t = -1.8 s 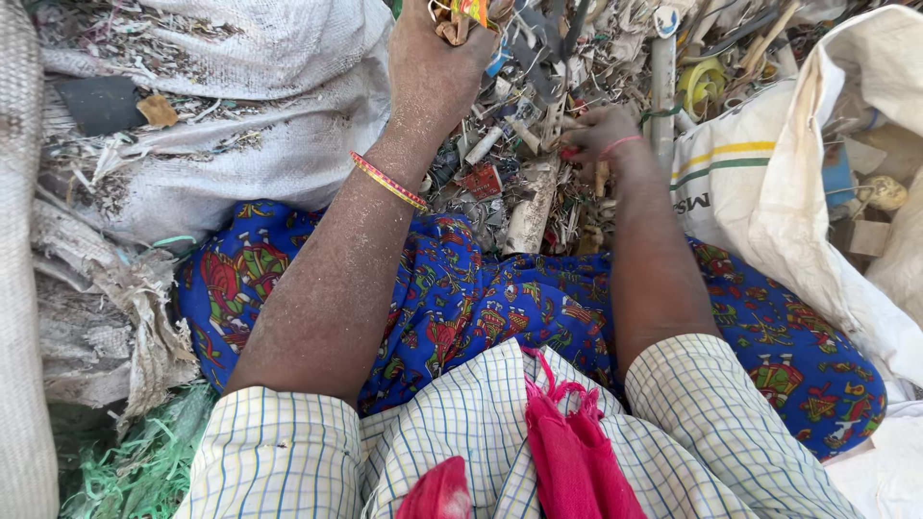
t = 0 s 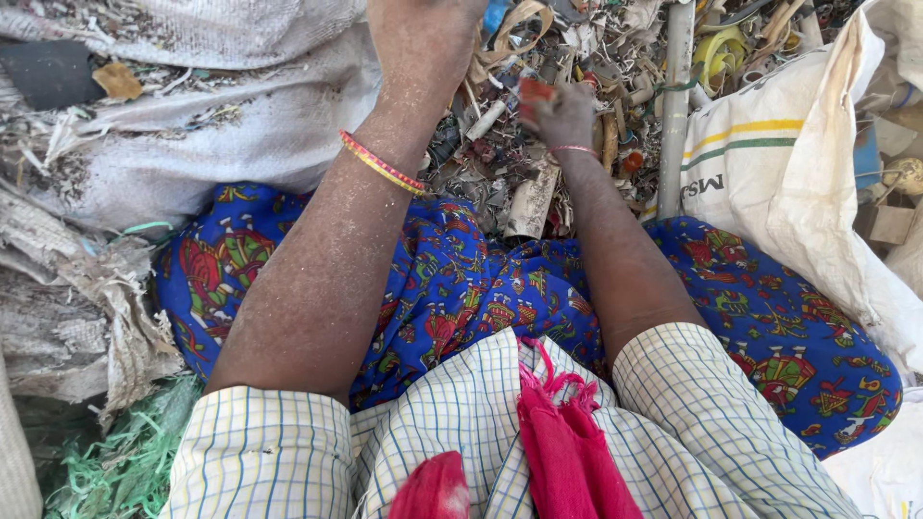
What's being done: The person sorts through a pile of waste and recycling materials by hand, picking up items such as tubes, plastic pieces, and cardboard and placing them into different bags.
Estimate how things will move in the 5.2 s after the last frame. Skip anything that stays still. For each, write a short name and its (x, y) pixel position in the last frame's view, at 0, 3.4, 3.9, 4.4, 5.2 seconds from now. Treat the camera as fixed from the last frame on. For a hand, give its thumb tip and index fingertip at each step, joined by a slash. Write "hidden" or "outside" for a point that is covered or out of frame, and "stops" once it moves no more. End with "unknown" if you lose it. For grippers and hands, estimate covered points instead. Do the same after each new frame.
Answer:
bunch of wrappers, strips and sticks: hidden hidden outside outside (554, 54)
right hand: (536, 108)/(542, 111) (503, 182)/(500, 174) (595, 97)/(594, 80) (562, 112)/(578, 82) (588, 121)/(587, 89)

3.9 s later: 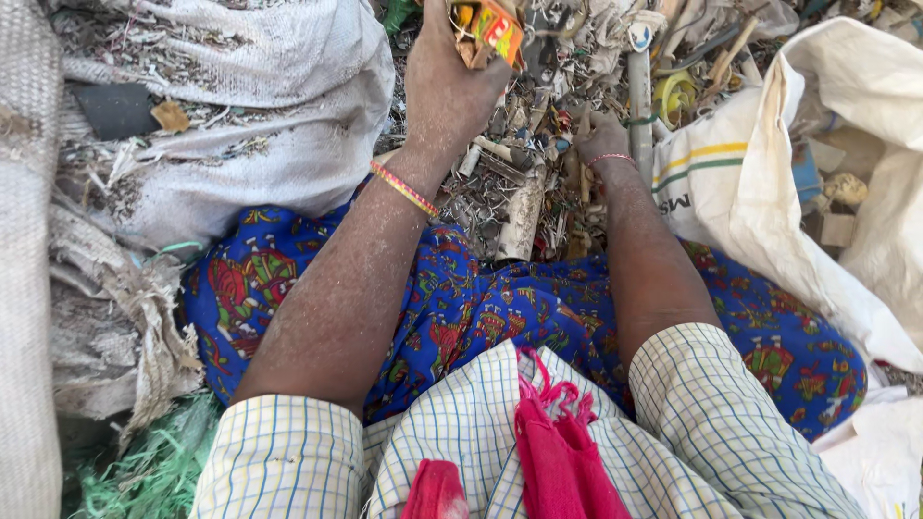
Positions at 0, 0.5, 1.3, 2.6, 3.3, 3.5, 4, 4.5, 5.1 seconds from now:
bunch of wrappers, strips and sticks: (486, 32) (504, 44) (540, 92) (527, 110) (576, 132) (577, 146) (557, 134) (604, 151) outside
left hand: (504, 53)/(464, 2) (518, 67)/(480, 22) (557, 140)/(546, 91) (530, 134)/(551, 137) (582, 187)/(585, 166) (583, 195)/(591, 179) (573, 179)/(574, 154) (606, 224)/(614, 124) (519, 107)/(504, 51)
right hand: (575, 132)/(573, 118) (545, 146)/(560, 119) (570, 152)/(569, 124) (545, 175)/(542, 133) (620, 175)/(609, 150) (613, 164)/(608, 143) (574, 176)/(556, 142) (585, 158)/(568, 144) outside

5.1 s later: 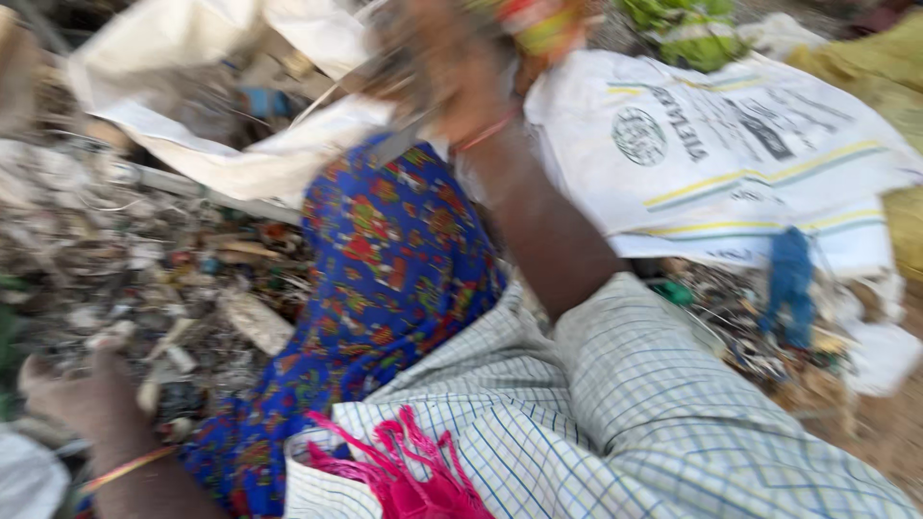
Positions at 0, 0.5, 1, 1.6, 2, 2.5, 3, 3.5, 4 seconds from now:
bunch of wrappers, strips and sticks: (483, 43) outside hidden hidden hidden hidden hidden hidden hidden
flat cream slotted plastic piece: hidden hidden hidden hidden hidden (131, 359) (142, 342) outside outside
right hand: (467, 26)/(437, 9) outside (798, 235)/(826, 219) (354, 203)/(319, 156) (109, 355)/(74, 338) (224, 291)/(214, 277) (229, 304)/(215, 292) (90, 332)/(77, 348) (66, 328)/(60, 324)

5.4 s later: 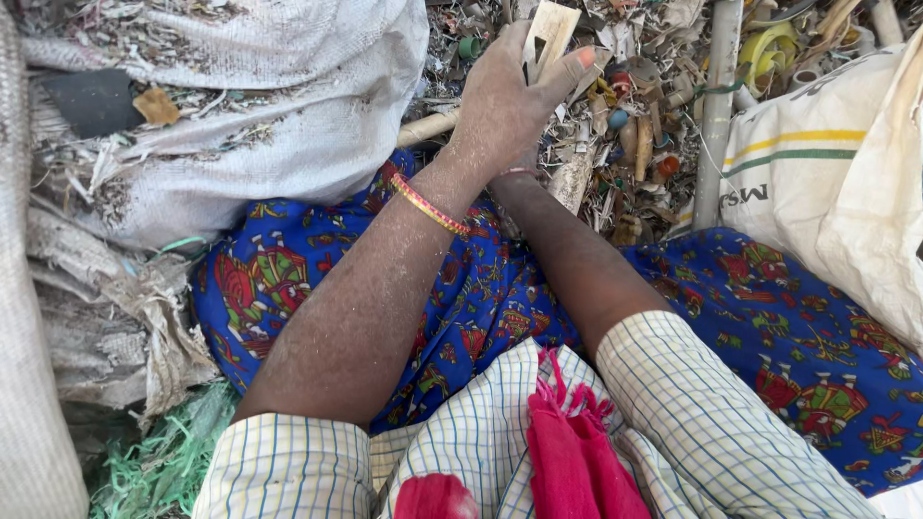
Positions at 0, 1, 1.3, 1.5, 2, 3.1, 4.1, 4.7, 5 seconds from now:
flat cream slotted plastic piece: (549, 36) (513, 87) (517, 76) (532, 79) (532, 96) (526, 120) (631, 131) outside hidden
beige square plastic scrap: hidden (560, 127) (560, 127) (560, 127) hidden (624, 65) (530, 89) (676, 57) hidden
thin tan tube piece: (643, 147) (643, 147) (643, 147) (643, 147) (643, 147) (643, 147) (681, 147) hidden hidden
left hand: (590, 63)/(543, 31) (560, 63)/(516, 43) (569, 54)/(518, 35) (593, 57)/(542, 29) (602, 84)/(556, 64) (584, 90)/(556, 77) (575, 113)/(553, 93) (805, 106)/(775, 92) outside
right hand: (450, 140)/(455, 106) (607, 125)/(604, 125) (603, 136)/(607, 125) (575, 149)/(579, 118) (567, 132)/(573, 108) (512, 180)/(518, 138) (744, 177)/(748, 149) outside outside

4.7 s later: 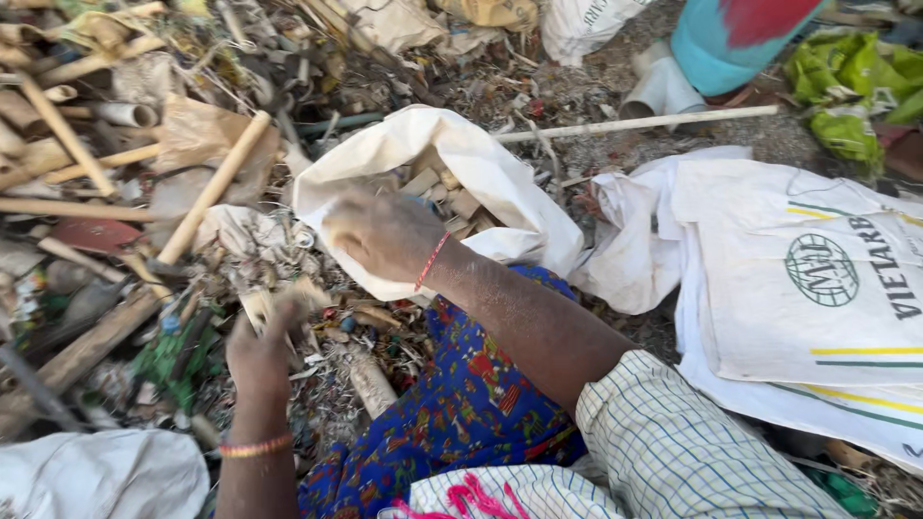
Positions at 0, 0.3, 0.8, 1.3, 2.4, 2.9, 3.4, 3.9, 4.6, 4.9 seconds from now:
short brown hollow tube: (378, 320) (378, 320) (378, 320) (378, 320) (378, 320) (391, 298) (395, 311) (381, 322) (326, 335) (252, 390)
left hand: (288, 304)/(287, 305) (364, 190)/(347, 169) (313, 256)/(277, 240) (248, 393)/(226, 385) (266, 419)/(229, 401) (286, 425)/(253, 402) (288, 424)/(258, 403) (285, 426)/(255, 405) (285, 430)/(255, 408) (279, 404)/(249, 398)
right hand: (334, 243)/(334, 229) (367, 185)/(364, 169) (354, 209)/(355, 188) (348, 284)/(348, 271) (393, 359)/(389, 346) (397, 314)/(399, 282) (399, 328)/(398, 296) (366, 334)/(368, 318) (340, 353)/(323, 344) (277, 392)/(253, 374)

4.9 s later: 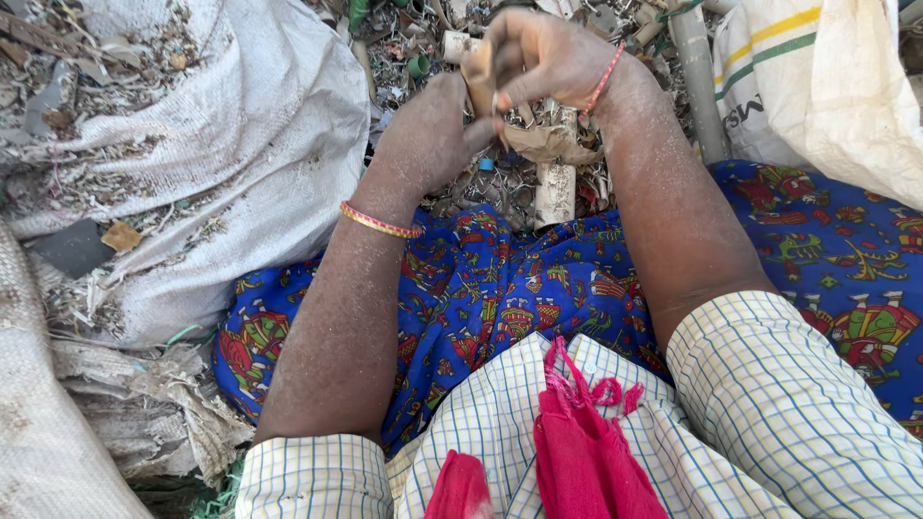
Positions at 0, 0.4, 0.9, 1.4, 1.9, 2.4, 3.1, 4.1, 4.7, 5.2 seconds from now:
short brown hollow tube: (479, 79) (469, 63) (473, 78) (474, 82) (453, 59) (389, 35) (348, 2) hidden hidden (491, 67)
torn brown cardboard strip: (545, 143) (515, 138) (562, 39) (616, 34) stops
short cream pipe piece: hidden hidden (499, 134) (485, 148) (472, 110) (414, 68) (393, 32) (606, 180) (630, 184) (573, 179)
left hand: (495, 123)/(461, 84) (471, 99)/(443, 70) (462, 114)/(444, 77) (498, 117)/(451, 93) (480, 72)/(465, 65) (442, 25)/(420, 17) (419, 13)/outside (513, 94)/(508, 50) (542, 127)/(533, 127) (538, 142)/(522, 81)
right hand: (502, 106)/(483, 56) (522, 154)/(531, 120) (587, 58)/(610, 69) (501, 152)/(512, 129) (505, 107)/(494, 66) (502, 74)/(498, 49) (542, 118)/(525, 72) (536, 125)/(537, 105) (538, 104)/(537, 83) (547, 88)/(552, 83)

